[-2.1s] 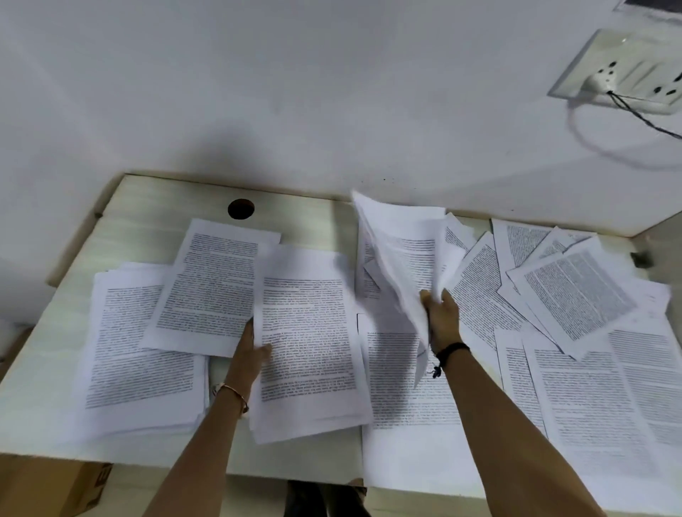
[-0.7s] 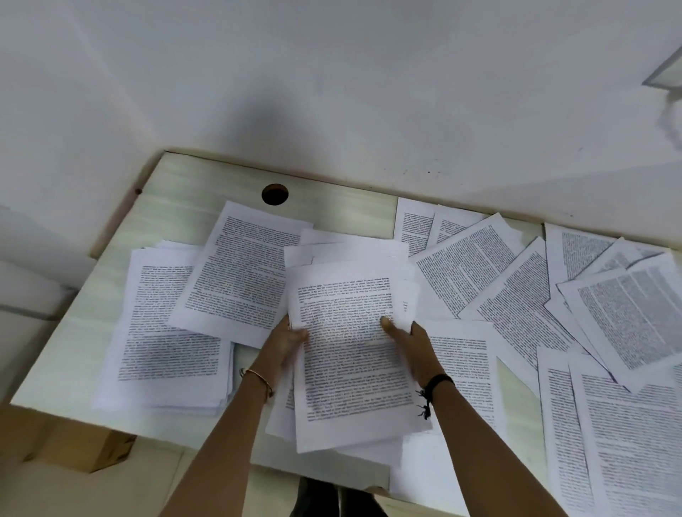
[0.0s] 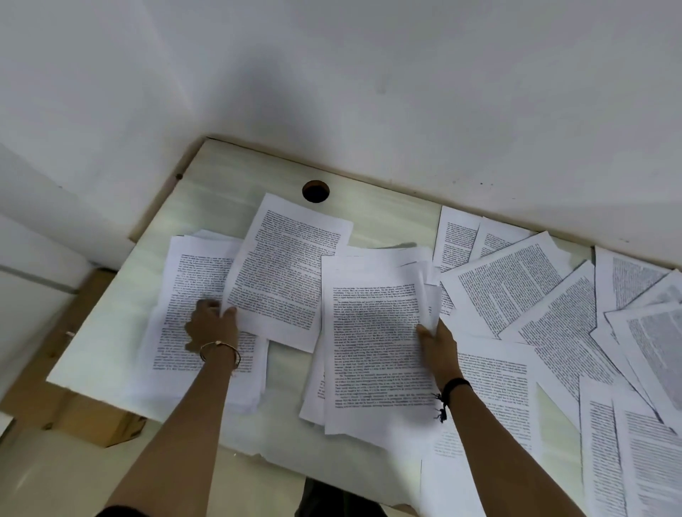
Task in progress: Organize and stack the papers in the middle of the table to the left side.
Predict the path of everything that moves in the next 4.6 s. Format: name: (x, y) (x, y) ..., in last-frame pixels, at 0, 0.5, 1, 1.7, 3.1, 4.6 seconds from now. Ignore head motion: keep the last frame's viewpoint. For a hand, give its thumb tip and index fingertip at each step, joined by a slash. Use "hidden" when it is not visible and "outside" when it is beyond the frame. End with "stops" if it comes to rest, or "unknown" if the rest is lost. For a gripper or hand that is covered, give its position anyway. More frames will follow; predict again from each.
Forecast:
single printed sheet: (286, 271) (217, 310) stops
bundle of printed sheets: (376, 346) (364, 331) (355, 348) (359, 314) (379, 297) (366, 334)
left hand: (234, 308)/(218, 307) (157, 368)/(146, 365) (267, 325)/(269, 323) (325, 318)/(308, 289) (372, 324)/(363, 312) (320, 293)/(308, 278)
right hand: (419, 327)/(418, 322) (407, 319)/(405, 315) (394, 331)/(390, 325) (435, 327)/(426, 324) (408, 356)/(403, 351) (413, 292)/(410, 284)

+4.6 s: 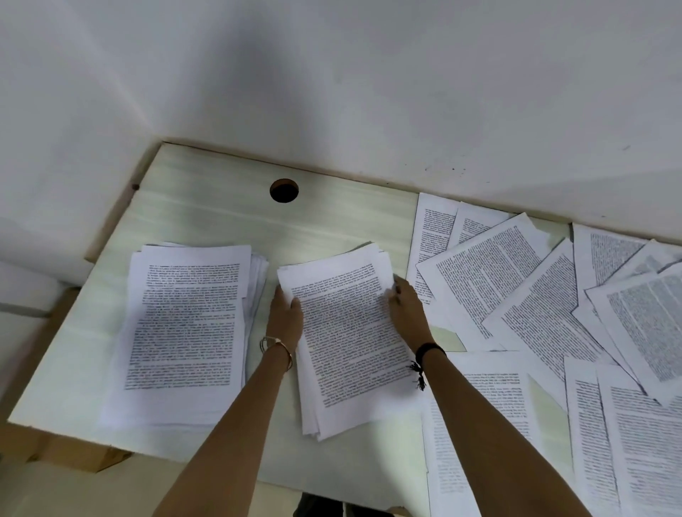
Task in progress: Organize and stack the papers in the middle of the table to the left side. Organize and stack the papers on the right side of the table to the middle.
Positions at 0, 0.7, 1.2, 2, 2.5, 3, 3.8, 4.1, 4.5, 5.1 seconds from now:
thick stack of printed papers: (185, 333) (185, 333) (185, 333) (185, 333) (185, 333) (185, 333) (222, 330) (294, 313) (326, 305) (327, 302)
bundle of printed sheets: (346, 337) (346, 294) (343, 303) (399, 340) (361, 286) (228, 313) (216, 328) hidden hidden hidden
left hand: (295, 298)/(282, 283) (294, 312)/(295, 309) (307, 338)/(284, 326) (340, 341)/(321, 330) (339, 334)/(326, 302) (173, 353)/(163, 329) (164, 348)/(153, 323) (242, 325)/(234, 299) (292, 316)/(277, 288) (345, 365)/(332, 340)
right hand: (391, 289)/(388, 280) (392, 266)/(400, 262) (394, 345)/(399, 329) (443, 352)/(455, 360) (380, 350)/(374, 335) (275, 321)/(271, 307) (270, 328)/(273, 335) (341, 318)/(343, 329) (376, 323)/(375, 323) (394, 374)/(386, 353)

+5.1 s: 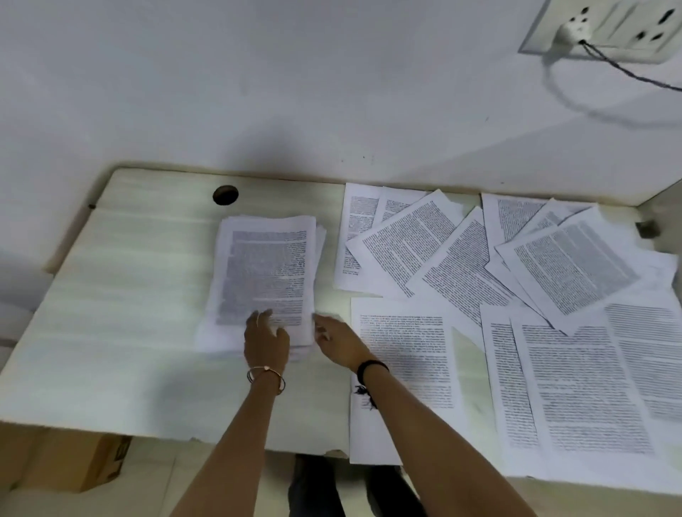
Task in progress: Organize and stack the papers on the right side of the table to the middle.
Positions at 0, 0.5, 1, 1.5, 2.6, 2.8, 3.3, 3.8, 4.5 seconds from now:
thin bundle of printed sheets: (406, 373) (406, 373) (412, 375) (430, 319) (397, 276) (403, 278) (389, 272) (385, 271) (411, 256)
left hand: (278, 331)/(267, 312) (320, 350)/(318, 345) (406, 364)/(395, 358) (405, 309)/(401, 299) (381, 260)/(359, 266) (391, 261)/(380, 258) (354, 264)/(338, 257) (367, 267)/(357, 257) (416, 282)/(408, 274)
right hand: (320, 332)/(315, 317) (390, 337)/(388, 319) (447, 353)/(459, 362) (480, 318)/(470, 309) (452, 281)/(465, 268) (464, 283)/(488, 276) (442, 269)/(451, 254) (428, 267)/(426, 258) (461, 282)/(468, 275)

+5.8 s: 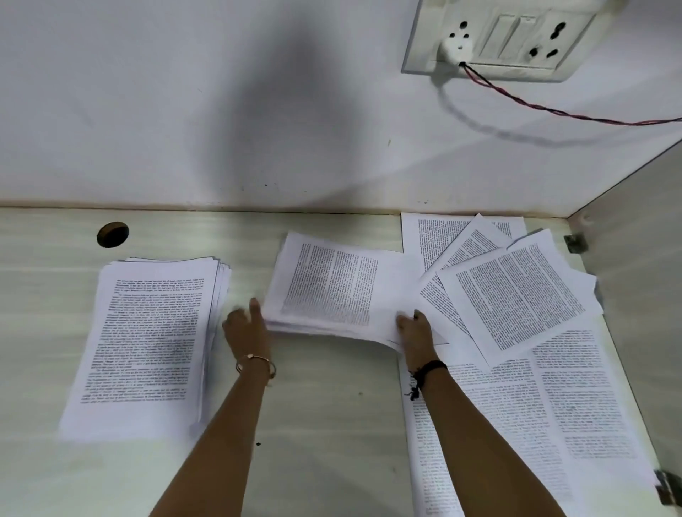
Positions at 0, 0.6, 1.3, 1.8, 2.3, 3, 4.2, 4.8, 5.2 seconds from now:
thin bundle of printed sheets: (341, 292) (301, 311) (235, 329) (150, 349) (150, 347) hidden hidden hidden hidden
sheaf of printed pages: (518, 295) (518, 295) (518, 295) (518, 295) (518, 295) (518, 295) (455, 302) (440, 313) (391, 316)
left hand: (257, 305)/(254, 318) (275, 336)/(259, 333) (172, 356)/(164, 339) (82, 376)/(46, 360) (130, 380)/(100, 356) (353, 343)/(355, 336) (407, 329)/(407, 335) (424, 310)/(409, 309) (370, 338)/(350, 328)
right hand: (395, 318)/(395, 313) (369, 328)/(371, 321) (287, 330)/(282, 318) (208, 353)/(200, 357) (224, 355)/(218, 351) (409, 345)/(404, 341) (499, 329)/(495, 331) (486, 312)/(493, 320) (507, 310)/(499, 276)

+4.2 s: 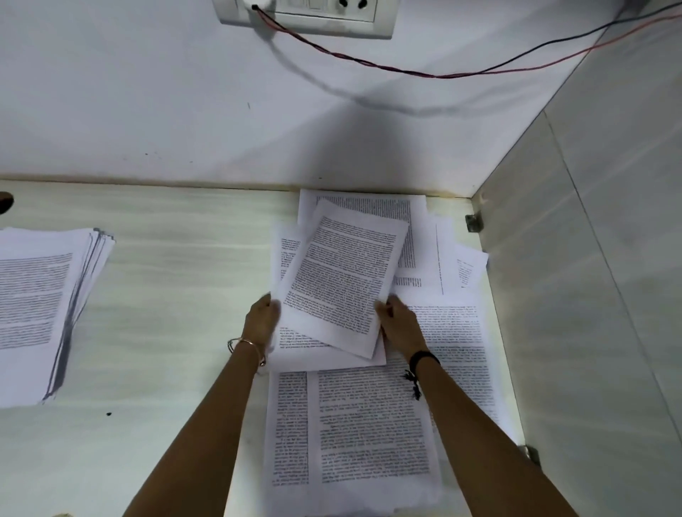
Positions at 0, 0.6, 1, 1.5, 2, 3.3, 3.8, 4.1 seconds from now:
sheaf of printed pages: (341, 277) (327, 290) (272, 292) (245, 309) (250, 320) (270, 305) (248, 361) (293, 370)
left hand: (282, 301)/(286, 308) (300, 282)/(294, 283) (243, 309)/(228, 301) (213, 329)/(199, 322) (224, 336)/(216, 328) (239, 337)/(237, 328) (209, 379)/(213, 375) (244, 392)/(249, 378)
right hand: (375, 303)/(375, 305) (367, 286)/(373, 294) (396, 286)/(391, 252) (399, 298)/(400, 272) (387, 288)/(370, 269) (306, 301)/(331, 287) (381, 349)/(409, 341) (358, 358)/(363, 348)

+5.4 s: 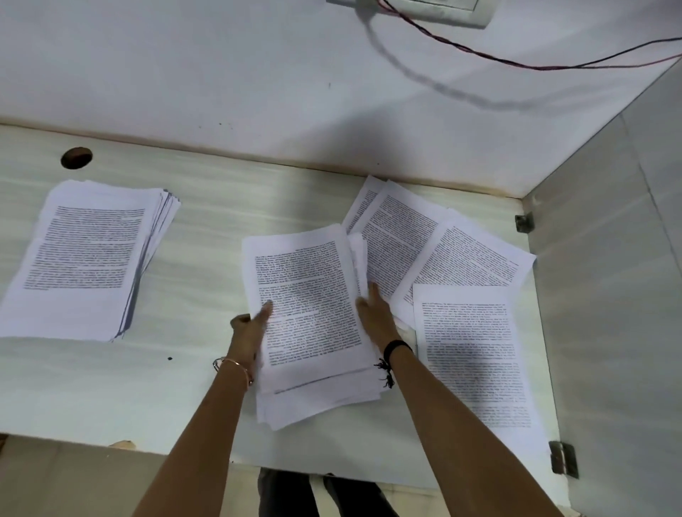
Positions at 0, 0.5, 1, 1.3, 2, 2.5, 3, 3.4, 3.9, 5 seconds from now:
sheaf of printed pages: (309, 318) (263, 272) (275, 265) (252, 237) (237, 262) (243, 283) (237, 277) (197, 236) (241, 266) (43, 258)
left hand: (277, 305)/(262, 312) (270, 309)/(270, 304) (228, 282)/(209, 268) (199, 255)/(219, 261) (218, 307)/(217, 289) (201, 257)/(193, 248) (204, 265)/(199, 254) (183, 264)/(179, 249) (189, 279)/(191, 274) (61, 333)/(45, 344)
right hand: (362, 293)/(360, 282) (314, 293)/(328, 281) (320, 277)/(331, 265) (298, 278)/(300, 266) (283, 251)/(296, 261) (288, 242)/(294, 234) (284, 253)/(288, 237) (279, 249)/(282, 256) (310, 267)/(322, 251) (133, 254)/(144, 238)

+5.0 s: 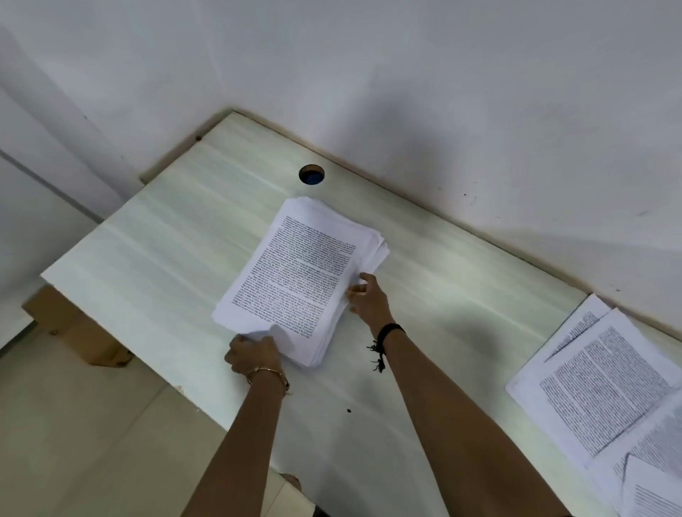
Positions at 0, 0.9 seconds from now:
sheaf of printed pages: (294, 278) (311, 280)
left hand: (271, 342)/(251, 341) (429, 358)/(432, 350)
right hand: (350, 293)/(357, 277) (497, 378)/(492, 371)

